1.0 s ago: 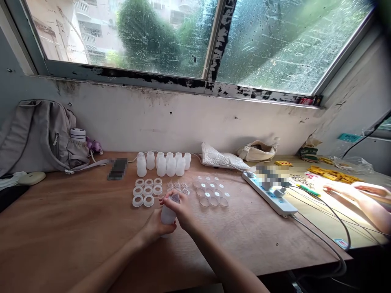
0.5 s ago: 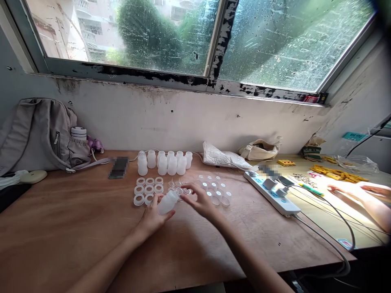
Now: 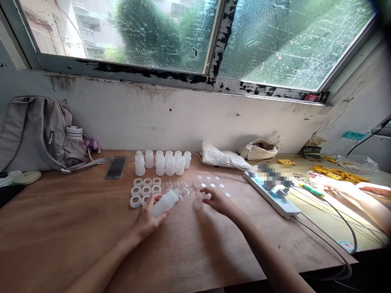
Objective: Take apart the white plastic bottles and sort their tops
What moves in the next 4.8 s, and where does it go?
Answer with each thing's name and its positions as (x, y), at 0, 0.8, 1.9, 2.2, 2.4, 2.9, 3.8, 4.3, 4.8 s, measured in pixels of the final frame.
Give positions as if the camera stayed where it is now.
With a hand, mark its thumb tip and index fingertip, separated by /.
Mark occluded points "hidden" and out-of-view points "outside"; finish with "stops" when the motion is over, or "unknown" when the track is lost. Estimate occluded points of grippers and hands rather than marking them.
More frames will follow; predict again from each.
white plastic baby bottle with collar and teat: (165, 203) (162, 205) (167, 225) (167, 227) (168, 224) (164, 204) (149, 164) stops
clear plastic bottle cap: (205, 197) (187, 194) (188, 217) (189, 219) (190, 216) (181, 194) (148, 153) stops
left hand: (167, 212)/(163, 197) (164, 209)/(164, 197) (170, 229)/(171, 214) (172, 232)/(171, 217) (172, 229)/(172, 213) (166, 210)/(162, 193) (142, 191)/(144, 190) (152, 200)/(149, 190) (151, 203)/(149, 195)
right hand: (204, 198)/(199, 192) (184, 196)/(182, 193) (184, 205)/(180, 212) (183, 207)/(181, 215) (184, 203)/(182, 212) (184, 190)/(181, 187) (148, 156)/(147, 151) (151, 156)/(150, 151) (181, 190)/(181, 192)

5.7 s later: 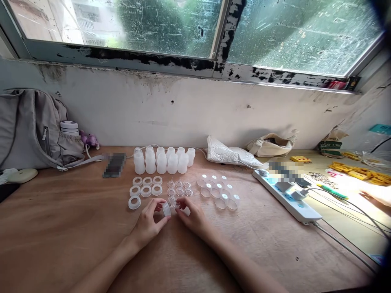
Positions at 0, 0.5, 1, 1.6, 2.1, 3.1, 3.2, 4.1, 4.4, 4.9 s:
white screw collar ring: (166, 210) (166, 212) (171, 218) (169, 212) (168, 207) (168, 216) (169, 215) (168, 213) (170, 213) (169, 219)
clear silicone teat: (175, 208) (171, 210) (171, 217) (169, 210) (169, 206) (169, 214) (169, 213) (168, 212) (170, 211) (170, 217)
left hand: (168, 216)/(166, 203) (168, 219)/(171, 204) (173, 224)/(175, 208) (169, 206)/(171, 203) (167, 210)/(168, 202) (167, 215)/(165, 217) (167, 215)/(165, 217) (169, 215)/(168, 210) (169, 211)/(167, 212) (170, 214)/(167, 217)
right hand: (179, 209)/(176, 204) (173, 213)/(170, 205) (170, 210)/(169, 211) (169, 208)/(167, 205) (172, 210)/(170, 205) (172, 214)/(168, 214) (172, 214)/(168, 213) (172, 214)/(167, 210) (173, 214)/(167, 209) (172, 215)/(171, 218)

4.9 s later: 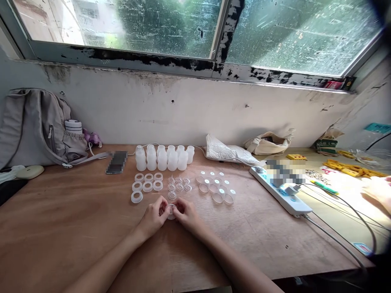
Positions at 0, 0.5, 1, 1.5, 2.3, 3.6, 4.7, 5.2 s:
white screw collar ring: (170, 212) (170, 208) (170, 210) (169, 208) (171, 210) (175, 196) (184, 188) (184, 187)
clear silicone teat: (171, 210) (170, 207) (171, 208) (171, 204) (173, 206) (180, 195) (189, 188) (189, 188)
white plastic baby bottle: (162, 160) (162, 160) (162, 160) (162, 160) (162, 160) (162, 160) (163, 196) (159, 193)
left hand: (171, 206)/(168, 209) (169, 207)/(169, 206) (168, 206)/(169, 207) (169, 206)/(168, 204) (170, 208)/(172, 204) (167, 196)/(165, 187) (160, 191)/(160, 190) (166, 197)/(159, 184)
right hand: (173, 208)/(172, 210) (173, 207)/(170, 206) (173, 208)/(169, 206) (175, 200)/(172, 196) (175, 199)/(174, 203) (183, 192)/(183, 194) (193, 185)/(191, 187) (193, 187)/(191, 187)

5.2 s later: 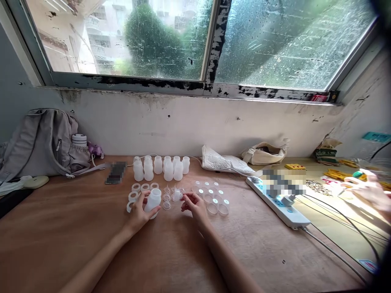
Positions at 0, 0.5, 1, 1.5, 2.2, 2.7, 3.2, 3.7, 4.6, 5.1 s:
white screw collar ring: (176, 196) (173, 204) (169, 204) (168, 205) (169, 210) (171, 212) (174, 209) (164, 208) (164, 199) (164, 203)
clear silicone teat: (181, 197) (177, 203) (174, 203) (173, 204) (174, 209) (176, 210) hidden hidden hidden (170, 200)
white plastic baby bottle: (153, 202) (156, 208) (155, 209) (154, 210) (155, 214) (158, 214) (163, 228) (155, 231) (157, 214) (155, 210)
left hand: (158, 205)/(153, 193) (158, 214)/(158, 201) (158, 215)/(159, 202) (158, 216)/(159, 202) (159, 220)/(161, 205) (161, 222)/(162, 204) (166, 224)/(174, 226) (157, 232)/(169, 231) (163, 222)/(162, 215) (158, 216)/(157, 201)
right hand: (185, 195)/(184, 196) (180, 200)/(178, 200) (175, 202)/(176, 201) (176, 201)/(176, 204) (175, 202)/(181, 214) (176, 201)/(182, 213) (172, 211)/(165, 203) (158, 205)/(157, 201) (155, 200)/(157, 197) (209, 196)/(214, 194)

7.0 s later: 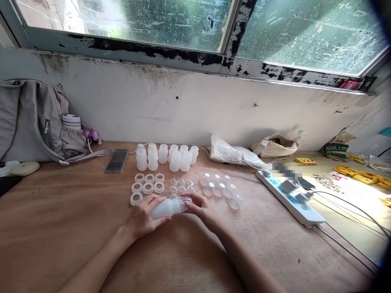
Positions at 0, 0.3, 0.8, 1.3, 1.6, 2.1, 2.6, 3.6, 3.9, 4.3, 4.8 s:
white screw collar ring: (177, 206) (176, 207) (176, 210) (177, 209) (178, 201) (173, 163) (165, 154) stops
white plastic baby bottle: (163, 210) (162, 211) (162, 215) (163, 214) (167, 207) (169, 178) (164, 162) stops
clear plastic bottle cap: (187, 203) (186, 205) (185, 210) (186, 207) (185, 199) (173, 156) (164, 148) stops
white screw collar ring: (136, 199) (136, 199) (136, 199) (136, 199) (136, 199) (136, 199) (136, 199) (139, 195) (155, 201) (160, 199) (171, 198)
clear silicone teat: (191, 190) (191, 190) (191, 190) (191, 190) (191, 190) (191, 190) (191, 190) (191, 190) (191, 190) (190, 190) (180, 198)
left hand: (168, 218)/(167, 199) (168, 219)/(167, 200) (167, 221)/(166, 203) (169, 220)/(168, 202) (170, 215)/(168, 195) (157, 200)/(161, 190) (153, 199)/(158, 195) (147, 194)/(151, 189) (160, 201)/(164, 195) (162, 191)/(166, 194) (175, 205)/(171, 191)
right hand: (187, 203)/(182, 196) (186, 206)/(182, 198) (185, 211)/(180, 200) (185, 209)/(179, 198) (186, 194)/(183, 181) (169, 158)/(170, 152) (164, 149)/(166, 145) (182, 167)/(178, 162) (197, 190)/(195, 184) (193, 191)/(193, 189) (183, 202)/(179, 195)

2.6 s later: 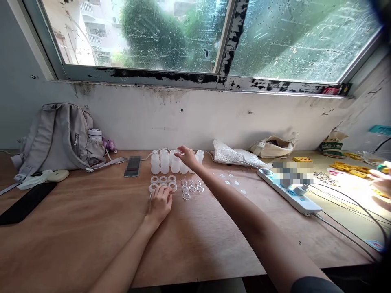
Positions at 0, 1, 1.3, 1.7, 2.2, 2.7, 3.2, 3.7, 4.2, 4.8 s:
white screw collar ring: (153, 196) (157, 194) (172, 198) (175, 196) (185, 195) (186, 198) (186, 200) (188, 203) stops
clear silicone teat: (200, 190) (200, 190) (200, 190) (200, 189) (192, 194) (189, 197) (187, 199) stops
left hand: (170, 196)/(174, 192) (164, 192)/(167, 188) (177, 196)/(179, 192) (178, 188)/(180, 191) (190, 199)/(185, 188) (191, 204)/(186, 191) (191, 204)/(189, 192) (189, 200)/(189, 199) (190, 200)/(188, 202) (188, 200)/(187, 203)
right hand: (175, 154)/(176, 150) (192, 168)/(188, 164) (206, 188)/(204, 183) (202, 189)/(202, 187) (196, 197)/(191, 191) (195, 200)/(192, 192) (193, 198)/(188, 196) (191, 199)/(187, 195) (190, 200)/(189, 200) (190, 200)/(184, 196)

